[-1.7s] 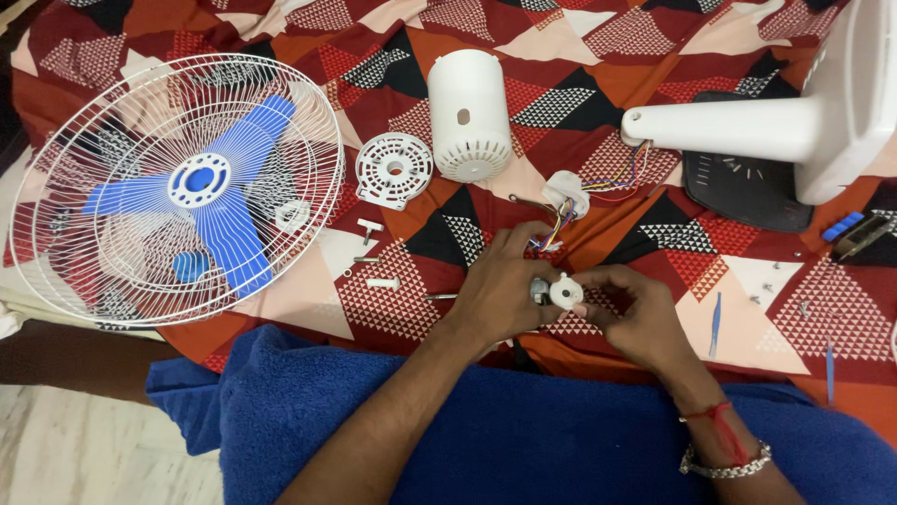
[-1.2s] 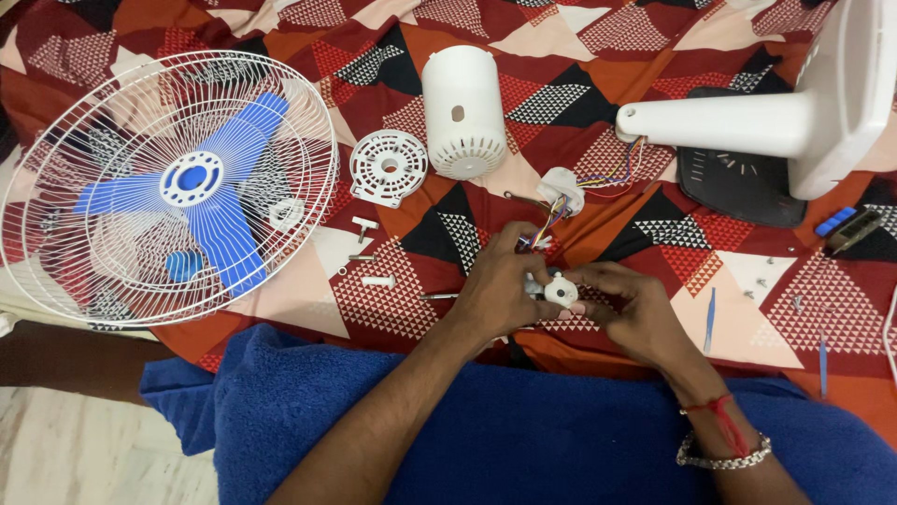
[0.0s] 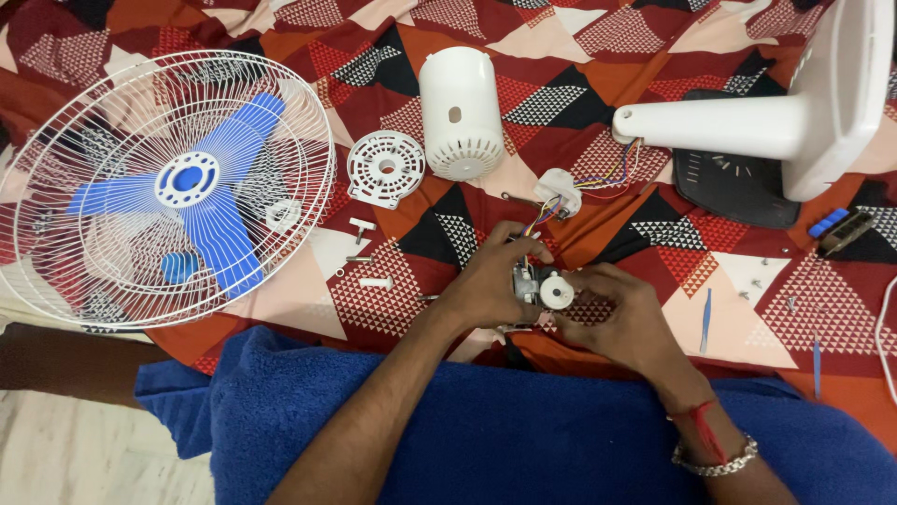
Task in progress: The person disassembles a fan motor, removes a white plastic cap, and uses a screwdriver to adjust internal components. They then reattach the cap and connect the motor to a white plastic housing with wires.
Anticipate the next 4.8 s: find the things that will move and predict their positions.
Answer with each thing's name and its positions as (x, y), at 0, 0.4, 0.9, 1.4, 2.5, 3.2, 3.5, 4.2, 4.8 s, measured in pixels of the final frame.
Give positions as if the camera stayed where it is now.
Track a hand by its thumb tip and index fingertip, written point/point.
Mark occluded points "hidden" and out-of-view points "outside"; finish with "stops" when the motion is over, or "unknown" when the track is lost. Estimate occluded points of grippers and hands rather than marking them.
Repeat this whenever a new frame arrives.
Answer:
metal fan motor with black gearbox: (524, 288) (523, 288) (518, 291) (518, 262) (541, 267) (551, 280) stops
small round white plastic cap: (556, 292) (555, 291) (553, 289) (545, 246) (550, 271) (557, 293) stops
left hand: (541, 322)/(547, 261) (533, 326)/(551, 255) (519, 346)/(496, 226) (550, 300)/(492, 233) (571, 314)/(521, 243) (573, 331)/(537, 248) stops
right hand: (561, 323)/(565, 281) (563, 317)/(561, 272) (559, 320)/(572, 248) (600, 276)/(623, 218) (634, 273)/(609, 231) (607, 269)/(606, 262) (612, 261)/(606, 263) (612, 266)/(618, 261) (624, 256)/(612, 264)

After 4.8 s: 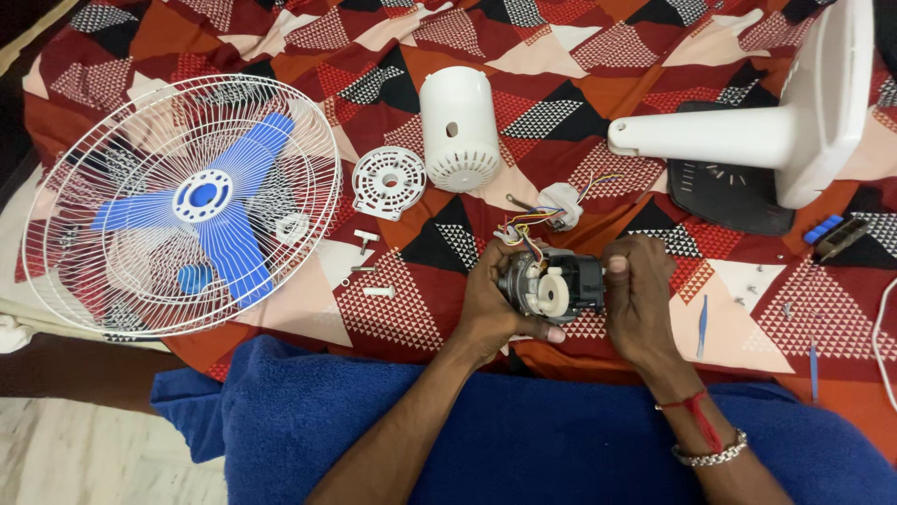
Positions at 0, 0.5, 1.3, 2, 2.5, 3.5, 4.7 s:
small round white plastic cap: (552, 295) (553, 297) (550, 294) (554, 295) (550, 292) (553, 293) (574, 294)

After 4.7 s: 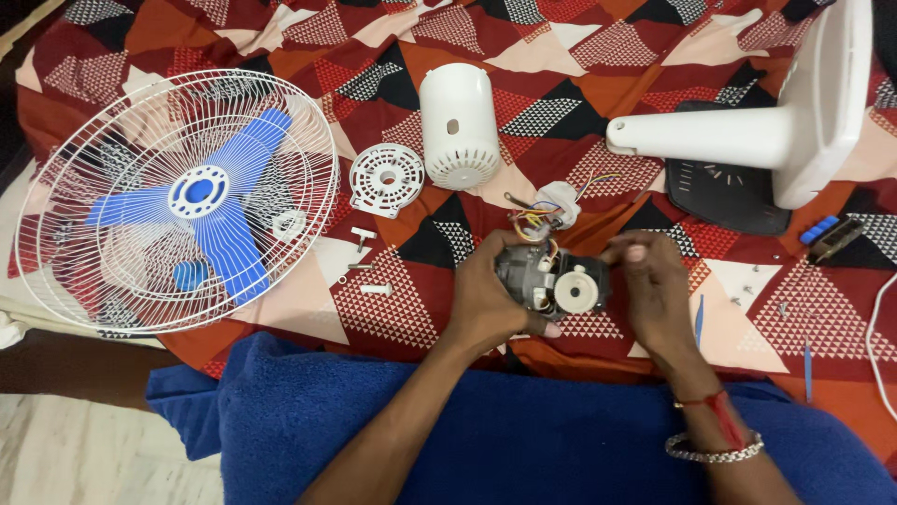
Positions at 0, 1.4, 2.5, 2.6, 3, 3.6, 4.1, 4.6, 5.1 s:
metal fan motor with black gearbox: (549, 279) (512, 292) (516, 283) (517, 283) (516, 284) (517, 284) (518, 285) (519, 287) (526, 288)
small round white plastic cap: (576, 292) (542, 292) stops
small silver screw: (747, 289) (747, 289) (747, 289) (747, 289) (747, 289) (762, 275) hidden hidden hidden
left hand: (562, 330)/(535, 251) (529, 299)/(499, 264) (543, 309)/(529, 269) (541, 308)/(529, 272) (542, 309)/(536, 274) (539, 310)/(536, 275) (544, 312)/(537, 276) (543, 310)/(537, 276) (552, 308)/(533, 282)
right hand: (629, 246)/(609, 259) (546, 310)/(548, 279) (826, 282)/(843, 280) (843, 289)/(863, 285) (866, 284)/(859, 276) (760, 275)/(780, 277) (781, 244)/(779, 264) (646, 267)/(644, 254) (564, 294)/(558, 276)

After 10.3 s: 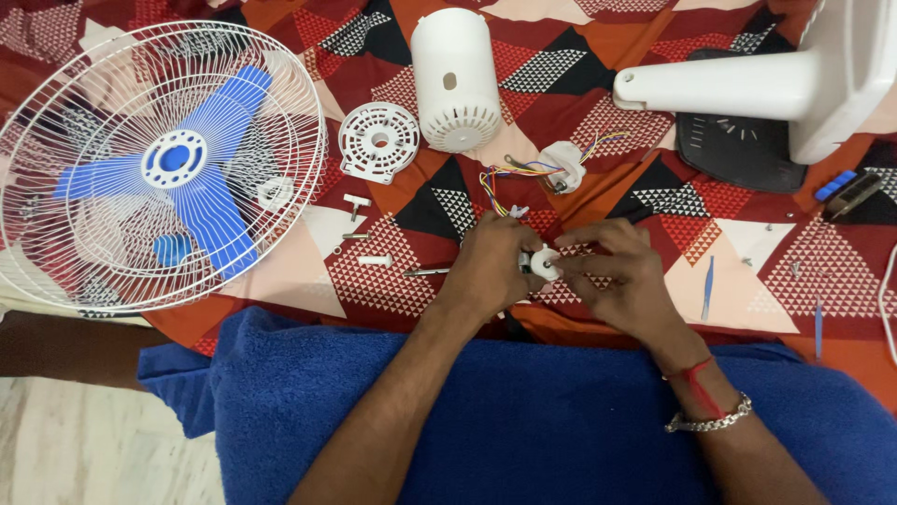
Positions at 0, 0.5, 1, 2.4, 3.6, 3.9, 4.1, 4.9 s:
thin blue screwdriver: (708, 288) (708, 288) (704, 280) (572, 261) (568, 255) stops
right hand: (563, 277)/(554, 265) (714, 228)/(731, 231) (705, 267)/(718, 261) (574, 261)/(576, 254) (569, 261)/(570, 253) (567, 260)/(570, 251) (568, 259)/(574, 250) (570, 246)/(558, 224)

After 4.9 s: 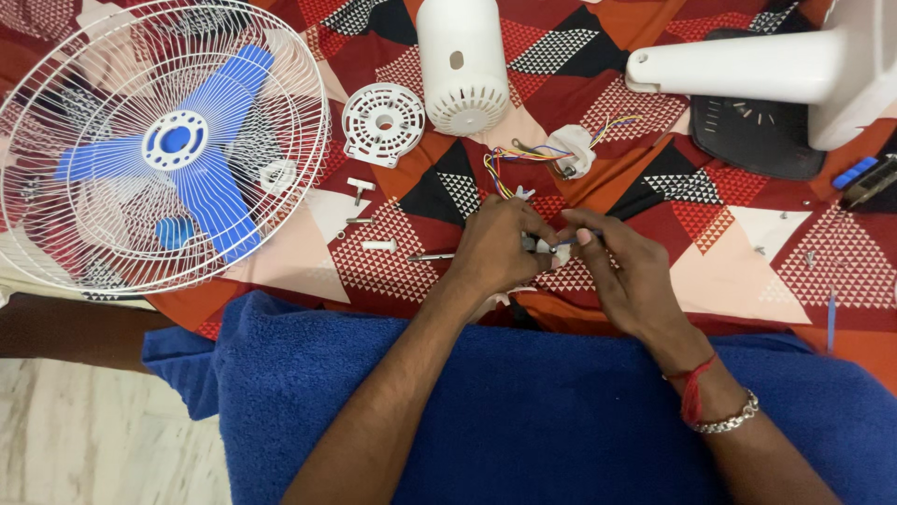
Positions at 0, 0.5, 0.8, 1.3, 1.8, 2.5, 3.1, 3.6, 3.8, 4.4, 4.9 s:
right hand: (581, 233)/(568, 210) (577, 237)/(571, 205) (571, 240)/(568, 213) (576, 230)/(570, 217) (567, 239)/(574, 195) (565, 245)/(571, 200) (580, 229)/(581, 202) (592, 227)/(595, 206) (589, 229)/(589, 209) (572, 236)/(573, 214) (574, 236)/(577, 216)

